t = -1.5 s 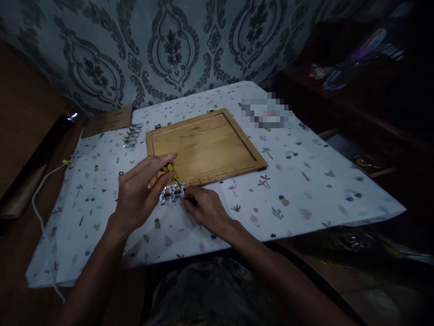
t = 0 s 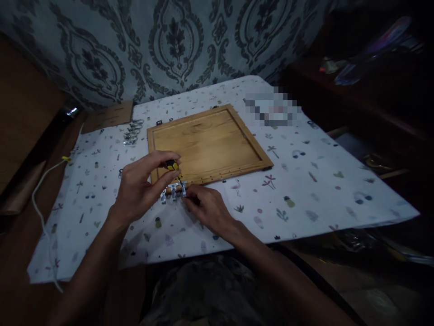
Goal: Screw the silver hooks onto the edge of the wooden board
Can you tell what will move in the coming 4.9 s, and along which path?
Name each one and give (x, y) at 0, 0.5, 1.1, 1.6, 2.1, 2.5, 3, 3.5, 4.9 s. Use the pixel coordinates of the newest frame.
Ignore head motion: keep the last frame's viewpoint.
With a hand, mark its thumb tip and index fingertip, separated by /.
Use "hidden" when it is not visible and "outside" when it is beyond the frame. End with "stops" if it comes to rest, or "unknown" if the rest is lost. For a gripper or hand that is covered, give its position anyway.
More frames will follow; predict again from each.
left hand: (179, 172)/(182, 159) (180, 167)/(186, 153) (185, 173)/(189, 157) (179, 172)/(184, 149) (173, 168)/(174, 148) (175, 169)/(177, 151) (177, 169)/(181, 151) (178, 172)/(184, 155) (176, 173)/(191, 154)

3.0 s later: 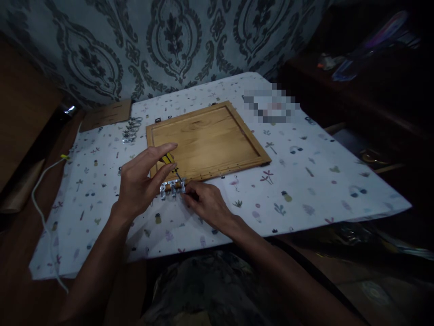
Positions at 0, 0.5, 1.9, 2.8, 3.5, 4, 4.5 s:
left hand: (176, 164)/(181, 147) (178, 167)/(183, 151) (176, 169)/(190, 149) (181, 161)/(193, 151) (176, 163)/(173, 151) (168, 167)/(168, 149) (173, 169)/(173, 154)

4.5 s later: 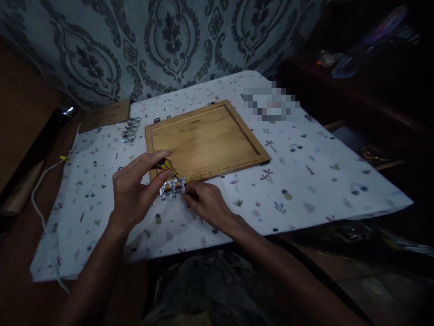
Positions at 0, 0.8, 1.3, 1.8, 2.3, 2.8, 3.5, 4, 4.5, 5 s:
left hand: (172, 169)/(172, 154) (172, 172)/(182, 152) (177, 167)/(178, 149) (177, 167)/(176, 155) (178, 164)/(181, 153) (175, 167)/(179, 154) (169, 164)/(172, 152) (170, 164)/(176, 153) (172, 163)/(182, 153) (171, 167)/(178, 153)

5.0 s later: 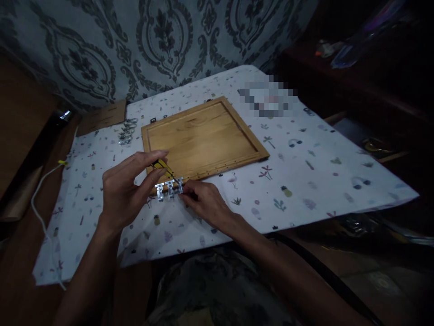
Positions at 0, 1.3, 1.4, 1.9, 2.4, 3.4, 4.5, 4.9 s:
left hand: (164, 169)/(170, 155) (162, 168)/(170, 154) (164, 169)/(170, 155) (166, 173)/(177, 161) (165, 173)/(176, 158) (164, 174)/(174, 159) (158, 165)/(162, 153) (159, 166)/(165, 153)

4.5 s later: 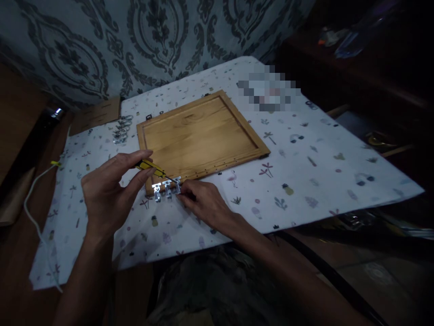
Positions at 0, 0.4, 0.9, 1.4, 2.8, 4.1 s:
yellow and black screwdriver: (157, 170) (158, 170) (160, 173) (160, 172) (123, 183) (261, 158)
left hand: (153, 166)/(156, 153) (154, 167)/(160, 153) (157, 172)/(161, 155) (157, 172)/(165, 154) (111, 184)/(98, 172) (119, 142)/(113, 137)
right hand: (180, 195)/(180, 197) (180, 196)/(180, 197) (180, 196)/(180, 197) (179, 195)/(181, 198) (184, 186)/(186, 192) (257, 165)/(261, 167)

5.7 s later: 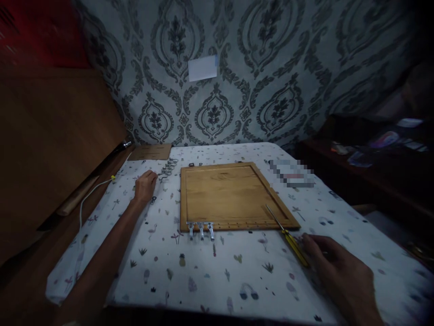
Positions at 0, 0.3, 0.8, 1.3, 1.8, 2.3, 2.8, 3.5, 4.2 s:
silver hook: (161, 177) (185, 193) (223, 270) (226, 232) (220, 230) stops
left hand: (156, 177)/(158, 182) (176, 192)/(177, 197) (217, 263)/(218, 269) (215, 216)/(219, 218) (206, 217)/(216, 222) (202, 222)/(219, 226) (201, 223)/(221, 229) (205, 223)/(223, 227) (200, 225)/(220, 227)

